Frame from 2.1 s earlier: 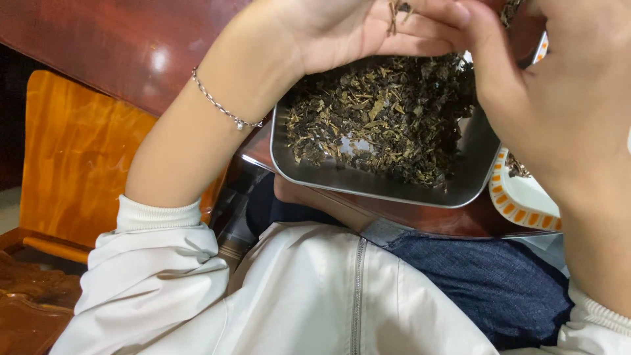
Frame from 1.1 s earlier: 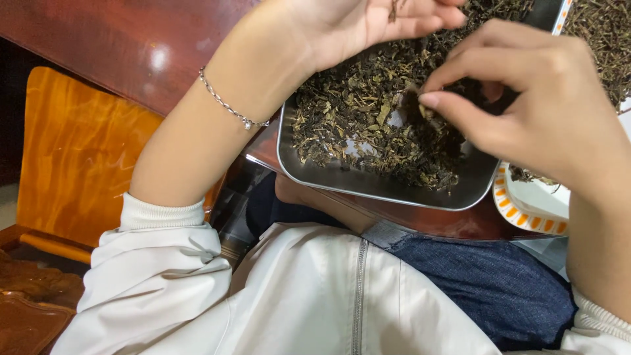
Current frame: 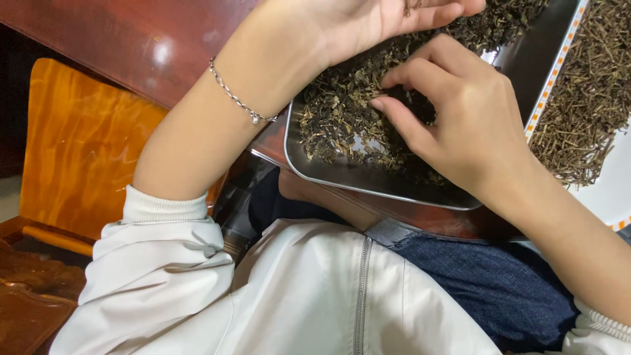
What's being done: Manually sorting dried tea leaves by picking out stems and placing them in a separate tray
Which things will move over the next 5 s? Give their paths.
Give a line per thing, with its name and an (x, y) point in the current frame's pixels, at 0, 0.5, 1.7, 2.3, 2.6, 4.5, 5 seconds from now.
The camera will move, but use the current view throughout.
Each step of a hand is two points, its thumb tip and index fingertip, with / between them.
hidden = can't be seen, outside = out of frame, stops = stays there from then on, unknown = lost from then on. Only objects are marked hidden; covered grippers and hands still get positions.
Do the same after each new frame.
left hand: outside outside outside (412, 6)/outside (413, 7)/outside outside outside
right hand: (381, 98)/(390, 81) (431, 72)/(423, 69) (392, 116)/(394, 109) (393, 103)/(395, 95) (398, 99)/(393, 95) (404, 129)/(415, 125) (374, 106)/(370, 96)

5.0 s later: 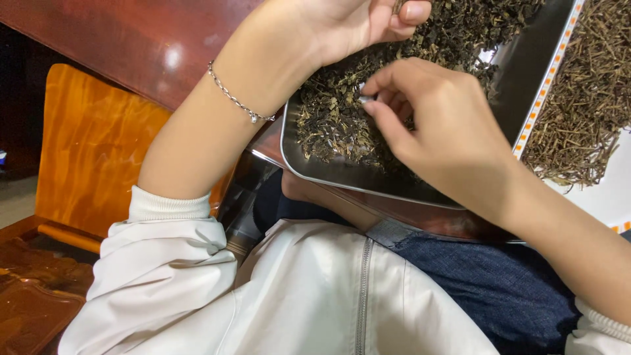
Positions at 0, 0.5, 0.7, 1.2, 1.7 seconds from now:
dried tea leaf with stem: hidden hidden hidden (453, 84) (504, 32)
left hand: outside outside outside outside/(490, 18) (494, 38)/(487, 41)
right hand: (372, 103)/(368, 94) (372, 104)/(368, 108) (383, 97)/(387, 100) (472, 87)/(463, 93) (525, 40)/(532, 41)

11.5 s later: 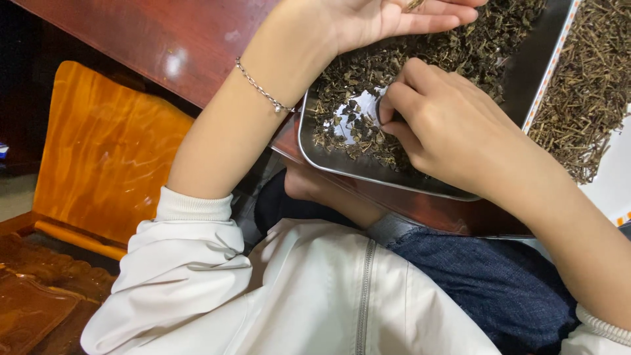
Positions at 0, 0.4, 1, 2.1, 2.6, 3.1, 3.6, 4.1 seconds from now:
small bunch of brown tea stems: hidden (418, 10) (415, 47) hidden hidden hidden hidden (402, 29)
right hand: (391, 124)/(393, 119) (432, 99)/(425, 95) (483, 37)/(471, 55) (459, 133)/(449, 124) (419, 111)/(427, 110) (447, 100)/(452, 98) (422, 102)/(426, 103) (400, 145)/(409, 138)

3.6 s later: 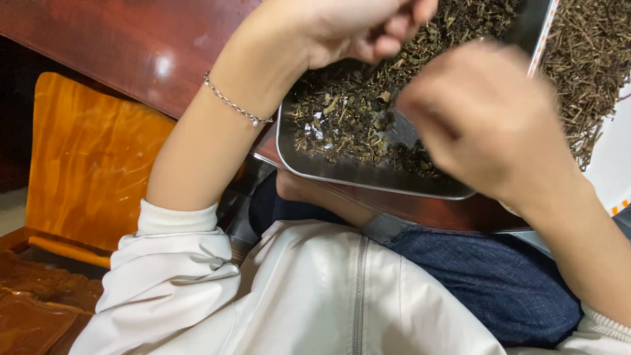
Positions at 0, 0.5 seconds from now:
left hand: outside/(422, 22) (404, 4)/(402, 4)
right hand: (405, 96)/(409, 97) (387, 141)/(395, 134)

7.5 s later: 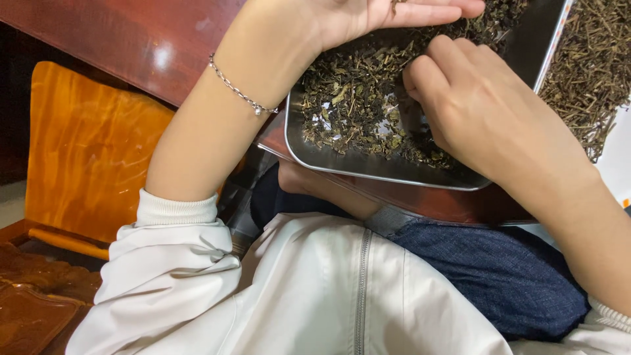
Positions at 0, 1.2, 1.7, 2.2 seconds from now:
right hand: (438, 93)/(429, 91) (446, 85)/(423, 84) (459, 87)/(449, 88) (461, 46)/(453, 53)

